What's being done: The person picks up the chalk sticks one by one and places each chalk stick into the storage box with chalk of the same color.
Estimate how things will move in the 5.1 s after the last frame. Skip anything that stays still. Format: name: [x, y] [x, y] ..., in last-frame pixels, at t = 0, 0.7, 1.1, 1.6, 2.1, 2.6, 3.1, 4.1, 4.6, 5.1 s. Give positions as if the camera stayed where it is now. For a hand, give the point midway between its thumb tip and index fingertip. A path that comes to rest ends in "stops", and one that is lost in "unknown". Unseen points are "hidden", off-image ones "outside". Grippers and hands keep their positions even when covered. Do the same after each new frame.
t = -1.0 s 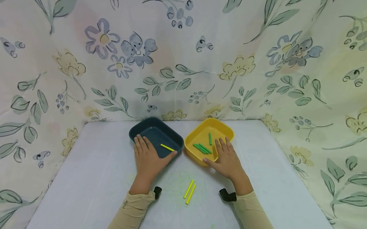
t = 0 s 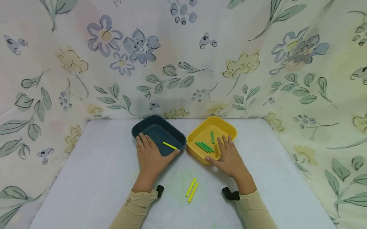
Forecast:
right hand: [212, 148] [209, 146] [206, 152] [199, 167] [196, 179] [196, 186] [196, 191] [194, 197] [195, 196] [194, 192]

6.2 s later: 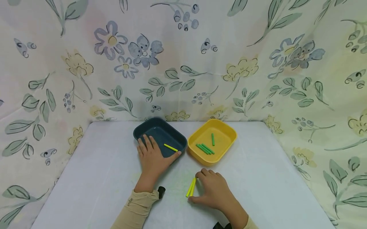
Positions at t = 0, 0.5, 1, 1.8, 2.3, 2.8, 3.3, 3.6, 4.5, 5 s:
yellow chalk stick: [193, 187] [193, 182] [196, 172] [198, 158] [199, 151] [198, 144] [194, 142] [191, 141] [186, 138] [182, 139]
right hand: [192, 191] [192, 186] [195, 176] [198, 161] [198, 153] [198, 146] [193, 143] [190, 142] [185, 139] [181, 140]

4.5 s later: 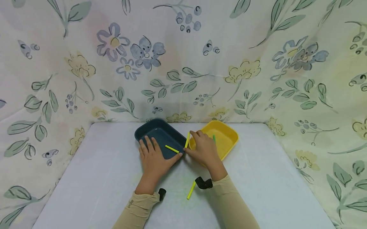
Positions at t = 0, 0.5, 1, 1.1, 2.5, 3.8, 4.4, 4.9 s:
yellow chalk stick: [188, 140] [183, 141] [177, 148] stops
right hand: [186, 141] [182, 141] [181, 142] [182, 142] [186, 150] [187, 179] [190, 187] [193, 190]

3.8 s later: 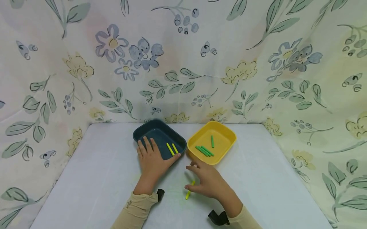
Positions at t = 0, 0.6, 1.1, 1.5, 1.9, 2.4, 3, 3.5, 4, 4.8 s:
yellow chalk stick: [190, 191] [190, 191] [191, 188] [190, 188] [190, 188] [190, 188] [189, 188] [188, 187] [186, 186] [183, 178]
right hand: [185, 179] [189, 187] [191, 190] [189, 192] [189, 191] [189, 191] [188, 190] [187, 190] [185, 188] [183, 181]

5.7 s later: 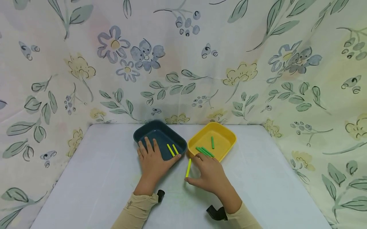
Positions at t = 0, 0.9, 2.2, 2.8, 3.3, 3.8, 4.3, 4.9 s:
yellow chalk stick: [189, 168] [189, 161] [190, 147] [187, 144] [186, 143] [184, 142] [183, 142] [175, 150]
right hand: [188, 171] [188, 164] [189, 148] [186, 145] [185, 145] [184, 144] stops

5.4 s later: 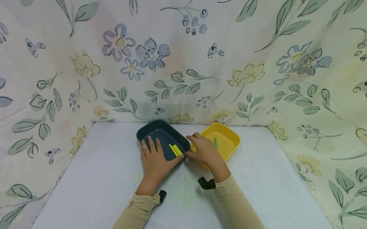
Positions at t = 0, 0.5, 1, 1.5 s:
right hand: [185, 146] [189, 147] [194, 149] [202, 151]

